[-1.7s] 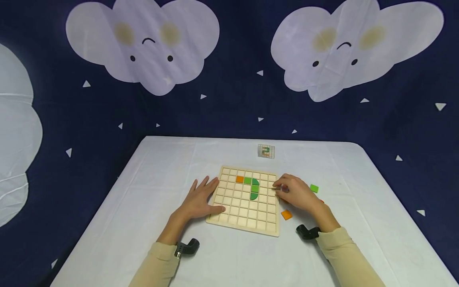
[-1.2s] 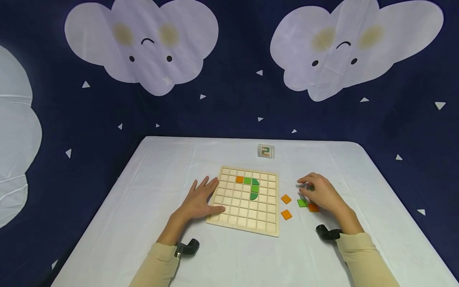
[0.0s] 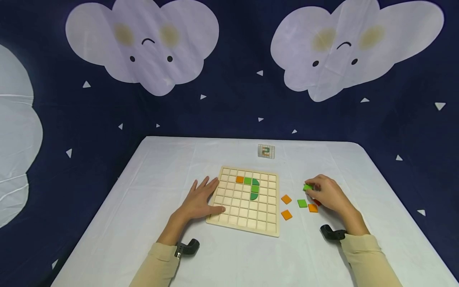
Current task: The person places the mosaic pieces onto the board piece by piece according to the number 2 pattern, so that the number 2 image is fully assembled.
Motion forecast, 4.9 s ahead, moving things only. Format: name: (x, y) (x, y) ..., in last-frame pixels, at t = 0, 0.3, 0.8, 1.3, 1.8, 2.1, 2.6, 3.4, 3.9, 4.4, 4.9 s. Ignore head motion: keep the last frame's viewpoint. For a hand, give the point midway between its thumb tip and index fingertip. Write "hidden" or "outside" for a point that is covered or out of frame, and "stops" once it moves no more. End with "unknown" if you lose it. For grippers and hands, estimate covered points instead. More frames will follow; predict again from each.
light green square tile: (308, 187) (298, 187) (280, 188) (263, 191) (252, 194) (248, 195) stops
right hand: (307, 187) (297, 187) (278, 187) (262, 191) (251, 195) (247, 197) (244, 198) (261, 191) (288, 190) (309, 193) (323, 199)

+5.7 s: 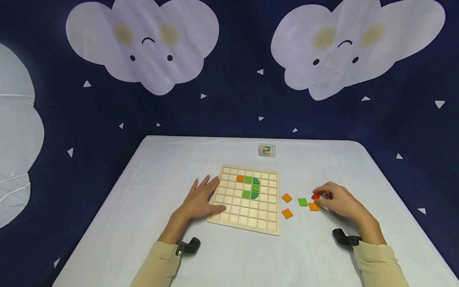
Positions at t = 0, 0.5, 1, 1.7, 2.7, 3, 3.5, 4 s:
red quarter-circle tile: (316, 196) (314, 199) (313, 203) (312, 198) (294, 191) (282, 190) (266, 190) (251, 190)
right hand: (316, 196) (316, 198) (314, 197) (314, 199) (295, 192) (284, 191) (267, 192) (252, 192)

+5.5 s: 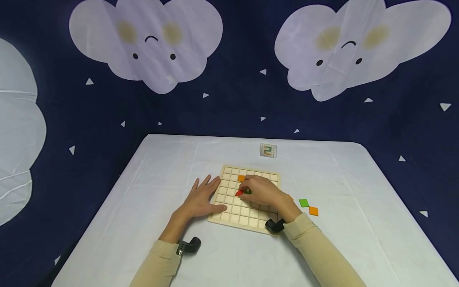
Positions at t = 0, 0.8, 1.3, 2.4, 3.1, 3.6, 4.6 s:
light green square tile: (304, 203) hidden hidden (304, 202) (286, 197) (271, 195) (251, 196)
right hand: (240, 195) (258, 192) (279, 195) (303, 203) (284, 199) (270, 198) (249, 199)

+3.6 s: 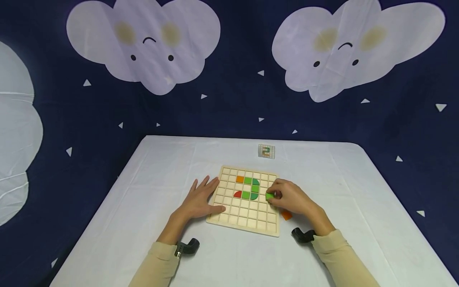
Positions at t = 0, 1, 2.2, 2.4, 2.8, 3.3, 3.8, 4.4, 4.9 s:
light green square tile: (270, 196) (249, 197) (236, 200) stops
right hand: (268, 198) (248, 200) (234, 204) (235, 204) (248, 198) (269, 196) (285, 199) stops

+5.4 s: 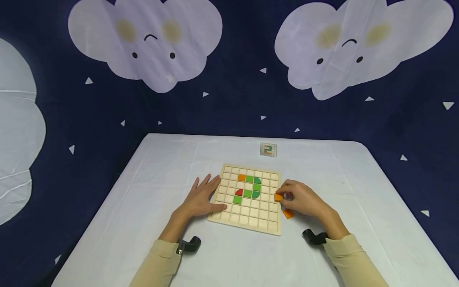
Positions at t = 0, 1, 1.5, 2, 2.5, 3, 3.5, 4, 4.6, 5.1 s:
orange square tile: (279, 197) (251, 202) (241, 205) (236, 208) stops
right hand: (279, 199) (252, 204) (241, 207) (235, 210) (242, 209) (260, 202) (277, 205) (289, 212) (290, 215) (285, 211)

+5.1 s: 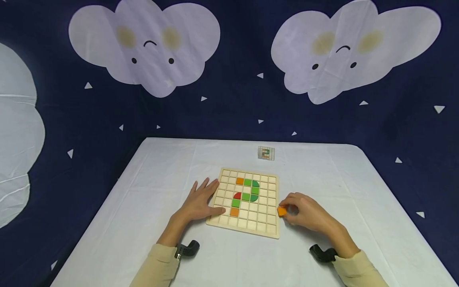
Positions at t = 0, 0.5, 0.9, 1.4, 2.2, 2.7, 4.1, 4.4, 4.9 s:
orange square tile: (282, 211) (269, 210) (261, 210) (253, 211) (244, 212) stops
right hand: (283, 213) (270, 213) (261, 213) (253, 214) (244, 215) (244, 216) (295, 208) (302, 209) (310, 213)

